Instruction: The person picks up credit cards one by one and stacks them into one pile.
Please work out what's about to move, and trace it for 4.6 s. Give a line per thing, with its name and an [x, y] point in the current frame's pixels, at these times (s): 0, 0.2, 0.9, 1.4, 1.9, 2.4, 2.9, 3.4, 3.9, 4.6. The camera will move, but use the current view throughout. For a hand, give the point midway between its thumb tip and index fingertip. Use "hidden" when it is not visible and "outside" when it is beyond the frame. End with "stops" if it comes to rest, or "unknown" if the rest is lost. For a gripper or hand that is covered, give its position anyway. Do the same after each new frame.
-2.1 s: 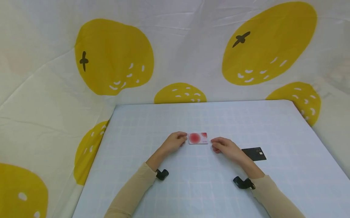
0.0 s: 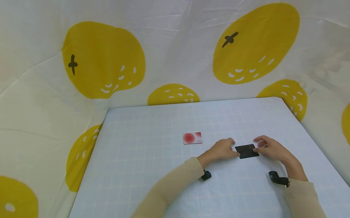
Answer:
black credit card: [247, 151] [247, 151] [246, 151] [246, 151] [248, 151] [247, 148] [245, 145] [235, 141] [218, 138] [195, 136]
left hand: [238, 150] [239, 152] [239, 154] [239, 155] [240, 154] [241, 149] [240, 146] [229, 143] [212, 139] [188, 136]
right hand: [255, 147] [255, 149] [255, 151] [256, 151] [257, 148] [256, 144] [256, 139] [247, 135] [231, 132] [207, 129]

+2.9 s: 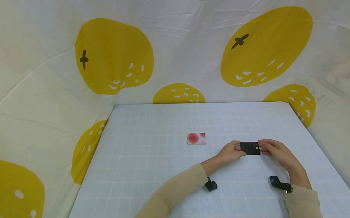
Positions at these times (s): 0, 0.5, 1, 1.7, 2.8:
black credit card: [250, 148] [240, 144] [223, 139] [200, 136] [196, 137]
left hand: [244, 149] [234, 145] [217, 140] [193, 136] [188, 137]
right hand: [261, 143] [253, 138] [236, 134] [212, 130] [206, 132]

